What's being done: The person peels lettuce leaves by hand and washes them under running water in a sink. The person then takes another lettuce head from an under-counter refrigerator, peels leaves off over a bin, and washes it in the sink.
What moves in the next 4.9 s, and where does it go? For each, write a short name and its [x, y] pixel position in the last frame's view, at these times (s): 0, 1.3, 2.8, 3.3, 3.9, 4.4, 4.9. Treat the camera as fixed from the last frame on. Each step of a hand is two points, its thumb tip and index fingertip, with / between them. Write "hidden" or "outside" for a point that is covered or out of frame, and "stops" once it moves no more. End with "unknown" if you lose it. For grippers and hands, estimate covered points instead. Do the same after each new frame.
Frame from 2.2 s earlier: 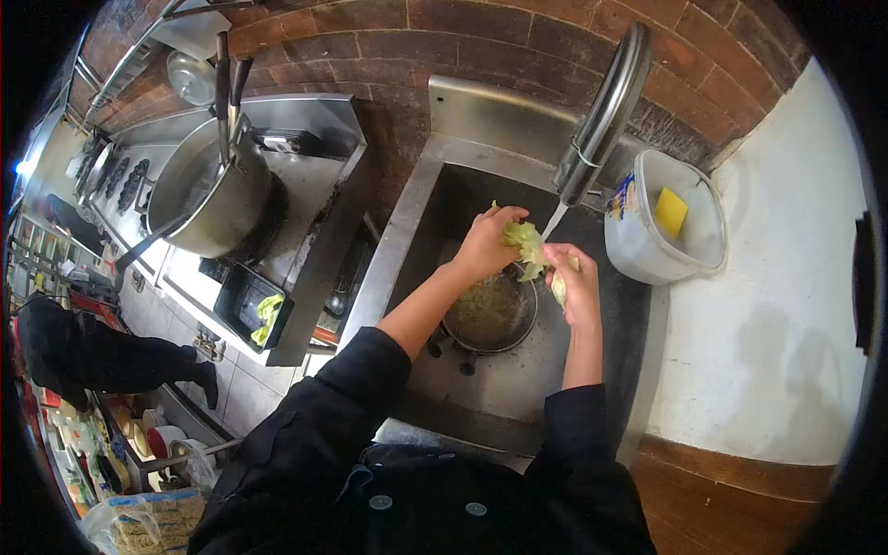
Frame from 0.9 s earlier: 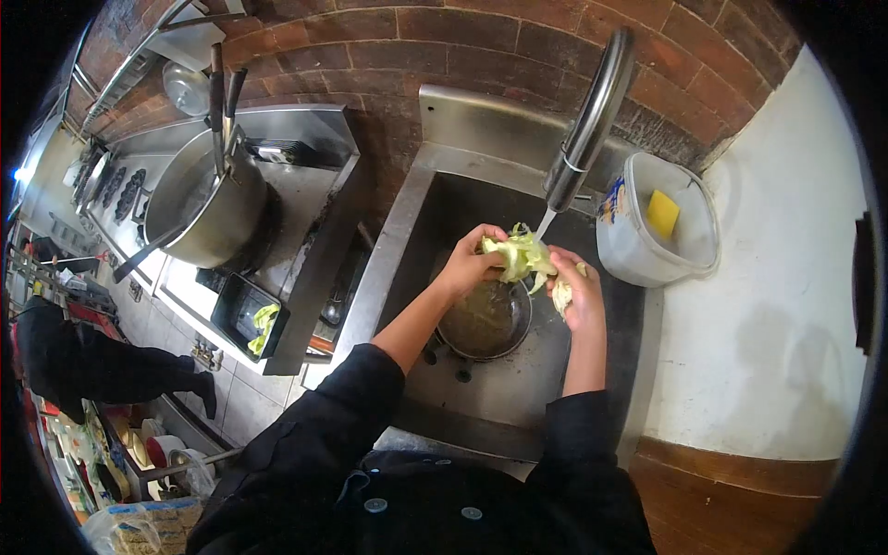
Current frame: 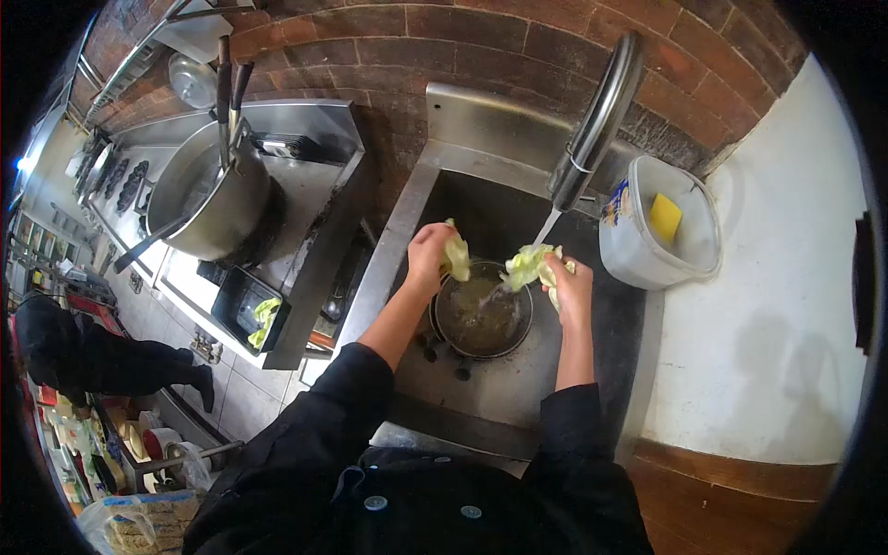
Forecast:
pale green lettuce bunch: [455, 253] [533, 260] [447, 299] [422, 339] [444, 357] [245, 319] [271, 303]
whitish lettuce stem scraps: [558, 289] [562, 299] [500, 311] [508, 325] [518, 343] [280, 279] [296, 329]
small green lettuce piece: hidden hidden hidden [468, 308] [504, 350] [266, 279] hidden
left hand: [447, 221]/[449, 222] [526, 247]/[524, 230] [452, 279]/[453, 278] [421, 322]/[421, 323] [449, 348]/[440, 347] [238, 302]/[237, 298] [249, 273]/[268, 264]
right hand: [548, 251]/[545, 262] [562, 253]/[554, 261] [484, 289]/[483, 277] [447, 323]/[450, 311] [511, 340]/[512, 338] [263, 286]/[263, 278] [268, 328]/[272, 296]

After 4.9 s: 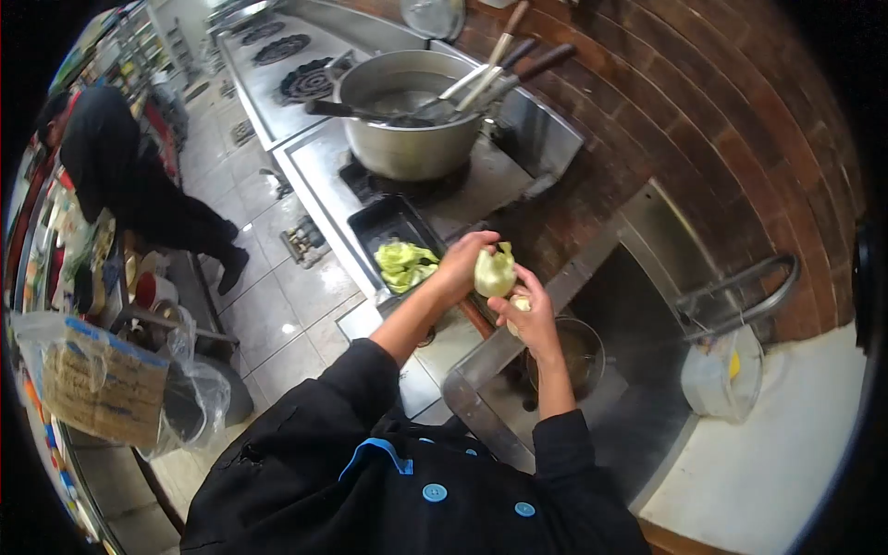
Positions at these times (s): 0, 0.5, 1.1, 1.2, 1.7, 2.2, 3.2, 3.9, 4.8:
pale green lettuce bunch: [494, 271] [645, 337] [657, 342] [656, 341] [658, 340] [658, 335] [665, 347] [664, 341] [641, 361]
whitish lettuce stem scraps: [519, 311] [651, 378] [674, 370] [671, 372] [671, 374] [669, 362] [684, 364] [688, 369] [667, 372]
left hand: [487, 230]/[495, 232] [646, 336]/[650, 328] [655, 336]/[657, 321] [663, 345]/[657, 324] [663, 351]/[662, 336] [667, 343]/[660, 326] [662, 343]/[671, 317] [669, 323]/[662, 322] [644, 352]/[650, 344]
right hand: [493, 294]/[503, 267] [650, 355]/[652, 348] [672, 352]/[678, 352] [672, 355]/[678, 355] [668, 355]/[669, 350] [667, 347]/[664, 346] [679, 353]/[679, 347] [684, 351]/[682, 348] [657, 361]/[655, 362]

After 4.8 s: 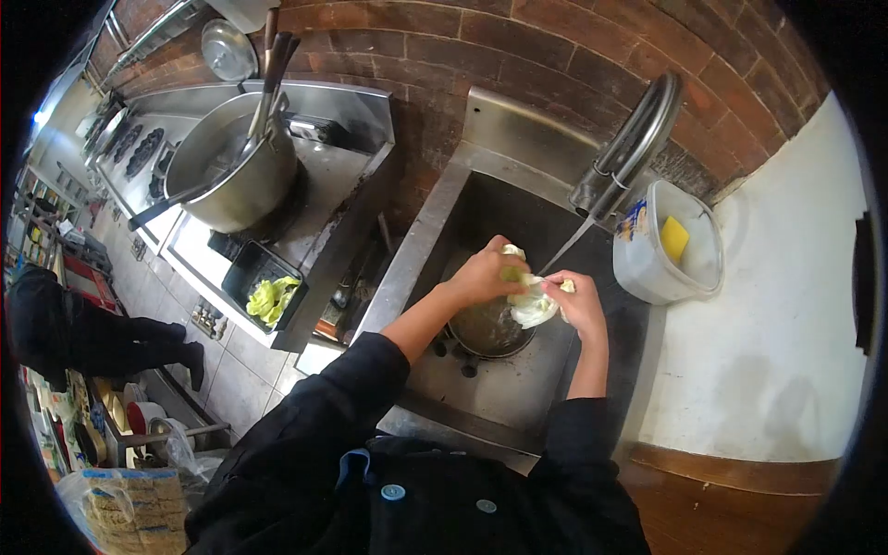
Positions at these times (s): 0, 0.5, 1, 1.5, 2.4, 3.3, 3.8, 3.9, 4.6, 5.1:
pale green lettuce bunch: [524, 289] [434, 286] [411, 292] [382, 301] [494, 270] [497, 279] stops
whitish lettuce stem scraps: [568, 286] [517, 261] [290, 236] [410, 289] [516, 314] [526, 313] [525, 305] [522, 307] [518, 322] [528, 320]
pale lettuce leaf: [534, 305] [495, 280] [293, 255] [272, 295] stops
left hand: [522, 278]/[526, 264] [438, 288]/[437, 284] [441, 352]/[443, 333] [386, 289]/[398, 281] [477, 255]/[487, 250] [488, 264]/[490, 252] [497, 288]/[497, 261] [493, 280]/[493, 259] [488, 266]/[493, 260] [487, 277]/[486, 265]
right hand: [545, 280]/[547, 281] [497, 258]/[502, 255] [274, 245]/[279, 237] [380, 299]/[383, 277] [504, 277]/[498, 278] [519, 274]/[516, 274] [505, 286]/[506, 282] [505, 287]/[504, 285] [512, 283]/[506, 282] [514, 284]/[512, 285]

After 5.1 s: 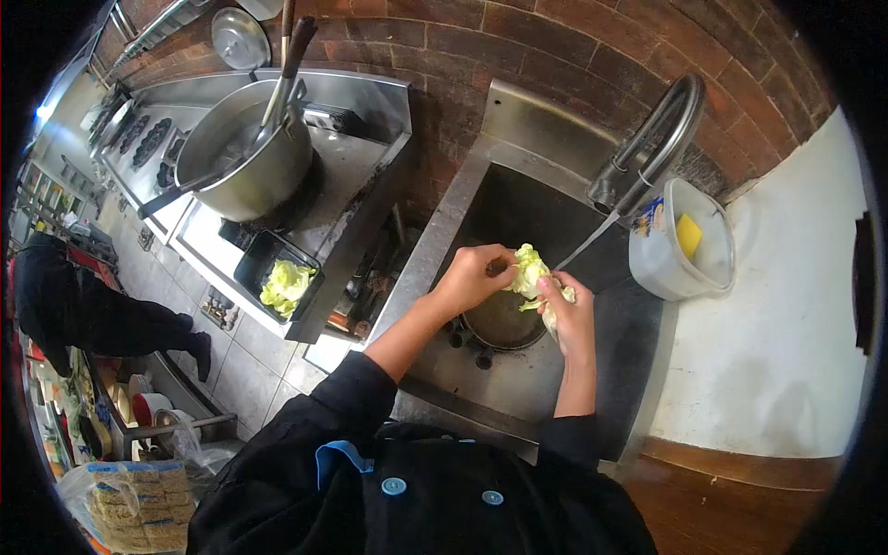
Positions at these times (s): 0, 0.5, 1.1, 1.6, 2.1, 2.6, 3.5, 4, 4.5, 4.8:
pale green lettuce bunch: [527, 273] [524, 262] [578, 252] [586, 249] [583, 252] [578, 257] [599, 251] [582, 246] [581, 252] [577, 261]
whitish lettuce stem scraps: [554, 312] [560, 307] [593, 299] [600, 297] [600, 290] [605, 277] [629, 277] [616, 276] [610, 289] [606, 279]
left hand: [514, 269]/[513, 256] [504, 239]/[503, 240] [574, 272]/[573, 248] [590, 243]/[580, 233] [585, 224]/[592, 242] [578, 248]/[588, 240] [574, 209]/[574, 209] [589, 239]/[590, 242] [578, 244]/[588, 231] [581, 241]/[580, 246]
right hand: [541, 276]/[538, 277] [543, 281]/[542, 280] [595, 261]/[593, 263] [605, 259]/[603, 266] [612, 248]/[606, 253] [602, 247]/[599, 247] [618, 260]/[623, 257] [605, 254]/[611, 251] [603, 260]/[608, 258] [596, 263]/[602, 251]

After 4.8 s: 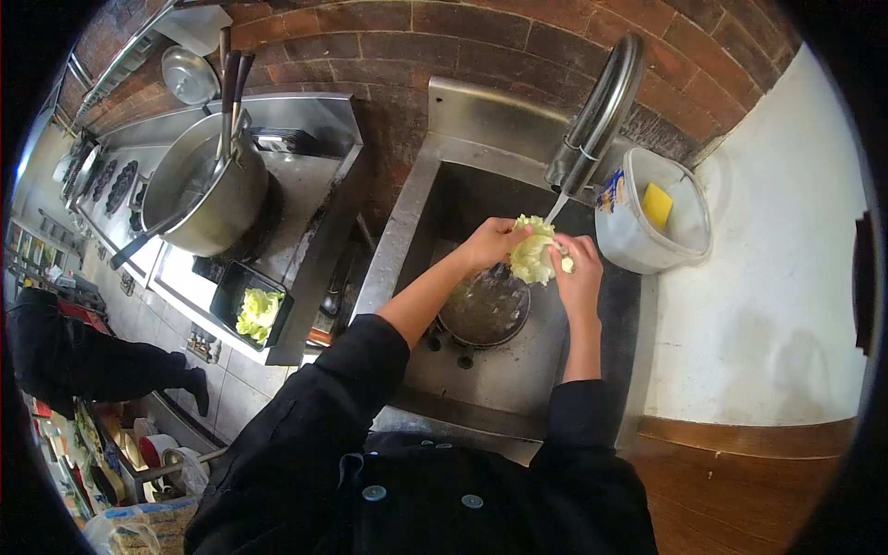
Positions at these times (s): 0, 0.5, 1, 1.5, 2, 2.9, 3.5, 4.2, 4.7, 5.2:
pale green lettuce bunch: [533, 250] [529, 252] [532, 253] [528, 247] [534, 244] [587, 258] [546, 272] [450, 275] [294, 295] [257, 296]
whitish lettuce stem scraps: [566, 264] [562, 265] [579, 283] [579, 282] [565, 284] [620, 300] [589, 305] [536, 301] hidden hidden
left hand: [534, 228]/[535, 234] [521, 215]/[528, 225] [512, 222]/[516, 222] [528, 236]/[524, 225] [531, 248]/[536, 225] [531, 224]/[542, 232] [536, 228]/[548, 257] [443, 275]/[448, 257] [286, 296]/[281, 282] [252, 285]/[249, 285]
right hand: [554, 249]/[558, 235] [555, 250]/[556, 240] [572, 257]/[577, 244] [587, 238]/[589, 241] [564, 241]/[567, 246] [631, 253]/[629, 261] [589, 256]/[588, 260] [542, 266]/[535, 274] [484, 324]/[488, 319] [436, 295]/[443, 291]

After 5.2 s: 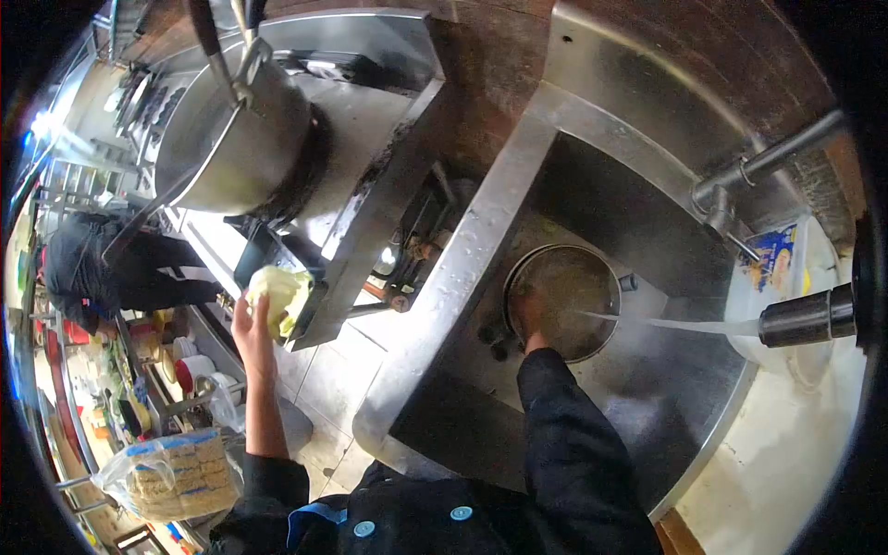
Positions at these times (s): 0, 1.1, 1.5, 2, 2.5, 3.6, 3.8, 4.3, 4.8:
whitish lettuce stem scraps: hidden [624, 332] hidden hidden hidden [190, 529] [215, 504] [241, 496] hidden
left hand: [261, 291]/[262, 283] [355, 355]/[346, 332] [306, 399]/[294, 383] [276, 459]/[262, 449] [326, 501]/[324, 499] [305, 554]/[306, 553] outside outside outside
right hand: [512, 287]/[522, 281] [627, 319]/[631, 327] [760, 232]/[763, 225] [750, 244]/[761, 237] [633, 320]/[637, 331] [192, 537]/[190, 533] [207, 509]/[203, 499] [219, 482]/[218, 477] outside

